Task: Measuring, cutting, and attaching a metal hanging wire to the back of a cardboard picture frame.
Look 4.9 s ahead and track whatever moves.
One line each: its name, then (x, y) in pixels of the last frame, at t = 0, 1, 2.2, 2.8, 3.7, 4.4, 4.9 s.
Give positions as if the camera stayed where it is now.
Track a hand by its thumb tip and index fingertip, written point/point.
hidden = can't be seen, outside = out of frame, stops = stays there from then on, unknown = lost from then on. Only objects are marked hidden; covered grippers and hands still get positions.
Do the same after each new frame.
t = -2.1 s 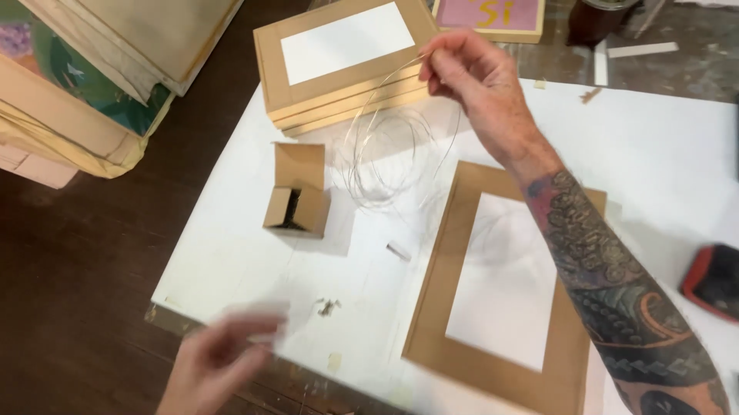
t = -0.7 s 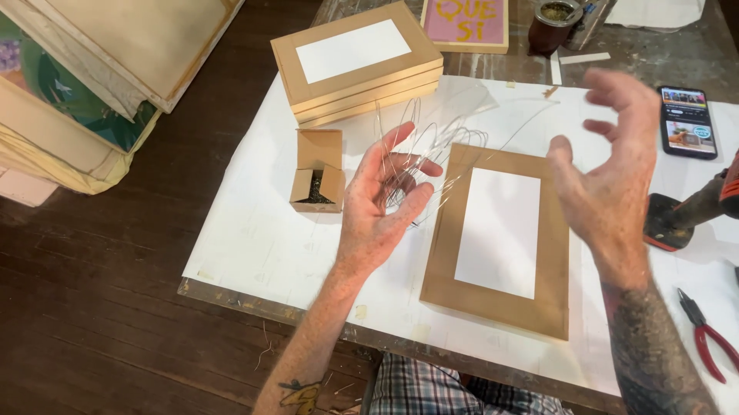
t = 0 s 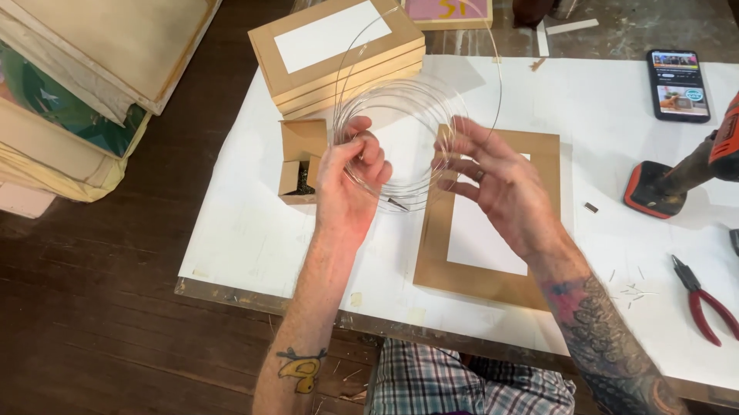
coil of thin silver wire: (398, 141) (397, 142) (389, 162) (394, 164) stops
left hand: (362, 143)/(369, 127) (371, 128)/(377, 120) (469, 182)/(449, 115) (480, 191)/(479, 168) (494, 197)/(486, 170) (478, 183)/(480, 161) (468, 197)/(478, 166)
right hand: (479, 152)/(452, 123) (427, 213)/(431, 204) (489, 187)/(475, 189) (496, 185)/(487, 183) (527, 182)/(520, 182) (502, 201)/(498, 190) (481, 201)/(479, 195)

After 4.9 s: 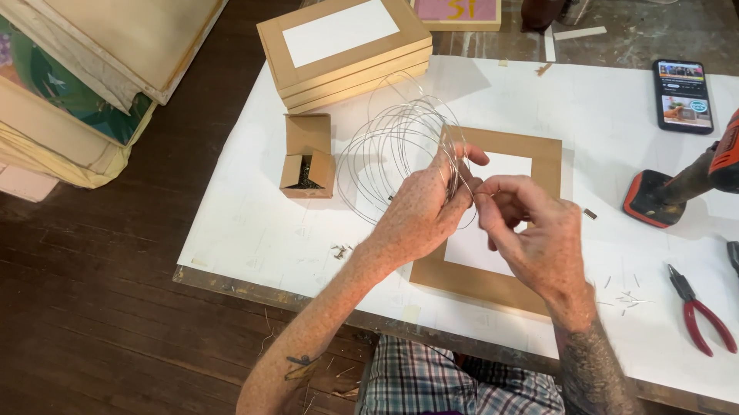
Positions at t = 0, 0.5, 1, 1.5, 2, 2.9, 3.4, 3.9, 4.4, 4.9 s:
coil of thin silver wire: (398, 156) (408, 153) (413, 154) (398, 110) (419, 114) (413, 155) (371, 192) (400, 160) (387, 107) (403, 169)
left hand: (468, 196)/(479, 166) (461, 184)/(461, 172) (475, 215)/(459, 181) (426, 142)/(433, 129) (432, 130)/(441, 114) (341, 51)/(371, 5) (400, 90)/(424, 120) (415, 111)/(419, 113) (399, 132)/(399, 147) (404, 236)/(418, 221)
right hand: (480, 200)/(478, 194) (477, 167)/(479, 158) (511, 133)/(500, 133) (512, 117)/(493, 115) (471, 35)/(472, 54) (419, 23)/(430, 40) (444, 74)/(441, 74) (485, 116)/(482, 113) (481, 175)/(485, 168) (506, 270)/(495, 258)

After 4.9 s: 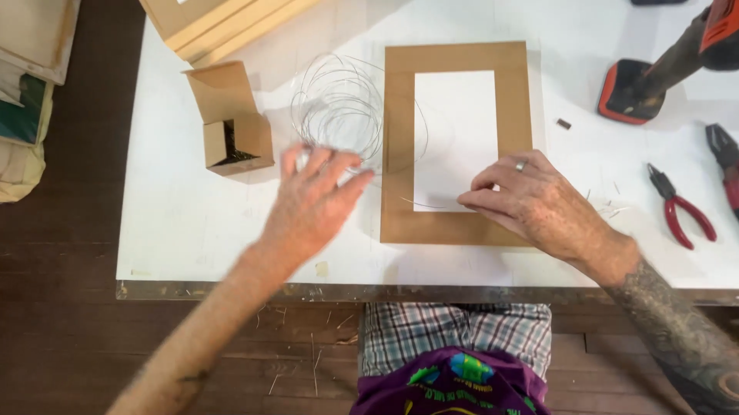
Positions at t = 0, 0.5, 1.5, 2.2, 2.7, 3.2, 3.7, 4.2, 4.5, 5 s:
coil of thin silver wire: (339, 113) (350, 122) (334, 137) (334, 135) (333, 137) (337, 140) (347, 140) (332, 160) (392, 157) (373, 152)
left hand: (360, 192)/(371, 172) (370, 189)/(366, 194) (357, 202)/(361, 202) (335, 193)/(345, 190) (339, 185)/(338, 181) (323, 111)/(337, 106) (301, 105)/(317, 37) (321, 117)/(353, 56) (316, 109)/(339, 79) (313, 102)/(332, 82)
right hand: (477, 209)/(464, 198) (512, 215)/(501, 201) (540, 209)/(542, 198) (542, 208)/(528, 209) (552, 152)/(543, 150) (532, 86)/(534, 69) outside (458, 37)/(445, 42) outside outside

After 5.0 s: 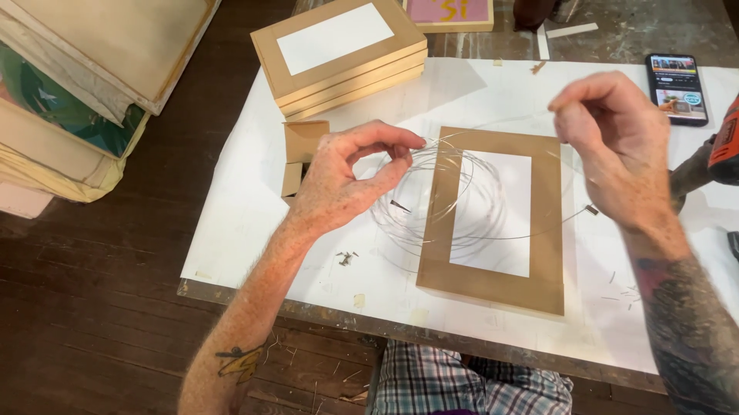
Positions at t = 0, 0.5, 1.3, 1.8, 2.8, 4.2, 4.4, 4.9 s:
coil of thin silver wire: (439, 202) (428, 203) (442, 201) (437, 214) (439, 220) (421, 206) (411, 213) (405, 183)
left hand: (407, 161)/(422, 150) (422, 153)/(434, 150) (452, 167)/(457, 157) (453, 170)/(461, 166) (461, 163)/(476, 171) (434, 159)/(464, 167) (433, 159)/(460, 167) (428, 101)/(436, 87)
right hand: (566, 109)/(555, 111) (533, 150)/(528, 150) (503, 152)/(502, 148) (486, 168)/(482, 156) (547, 159)/(526, 153) (478, 170)/(480, 127) (477, 165)/(472, 154) (475, 130)/(467, 130)

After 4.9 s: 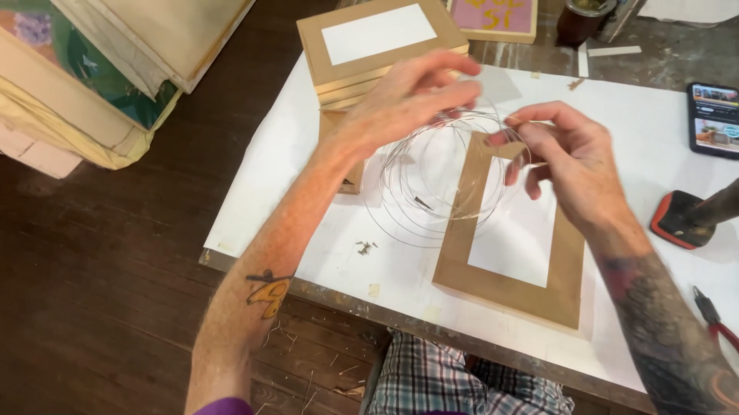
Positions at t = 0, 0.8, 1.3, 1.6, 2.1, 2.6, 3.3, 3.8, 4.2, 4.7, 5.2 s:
coil of thin silver wire: (442, 173) (436, 154) (453, 163) (466, 169) (472, 169) (489, 167) (462, 128) (459, 66) (446, 70) (445, 99) (428, 106)
left hand: (482, 91)/(486, 81) (406, 116)/(403, 122) (423, 127)/(414, 139) (430, 137)/(437, 145) (440, 147)/(453, 138) (421, 138)/(455, 108) (385, 70)/(400, 68) (431, 21)/outside (458, 77)/(440, 52) (445, 81)/(452, 48) (425, 138)/(434, 95)
right hand: (518, 129)/(509, 128) (537, 146)/(524, 145) (557, 137)/(547, 133) (542, 133)/(531, 128) (545, 129)/(547, 127) (569, 116)/(565, 119) (575, 101)/(563, 89) outside/(479, 8) (452, 20)/(457, 29) outside/(510, 14) (540, 196)/(528, 182)

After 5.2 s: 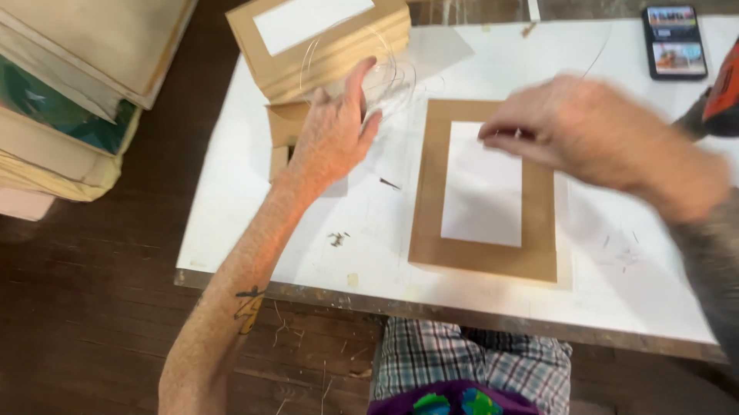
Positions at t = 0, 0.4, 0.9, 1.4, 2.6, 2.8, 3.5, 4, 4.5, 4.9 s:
coil of thin silver wire: (364, 81) (376, 161) (383, 160) (388, 168) (374, 170) (379, 170) (381, 170) (379, 169) stops
left hand: (374, 115)/(371, 68) (352, 205)/(373, 156) (404, 227)/(409, 228) (399, 233)/(401, 228) (375, 227)/(374, 229) (374, 227)/(373, 231) stops
right hand: (492, 156)/(479, 143) (461, 205)/(457, 205) (485, 222)/(480, 218) (574, 250)/(566, 245) (557, 253)/(561, 241) (559, 249)/(563, 241) (563, 248)/(561, 237) (558, 253)/(557, 236) (556, 256)/(553, 235) (551, 256)/(557, 238)

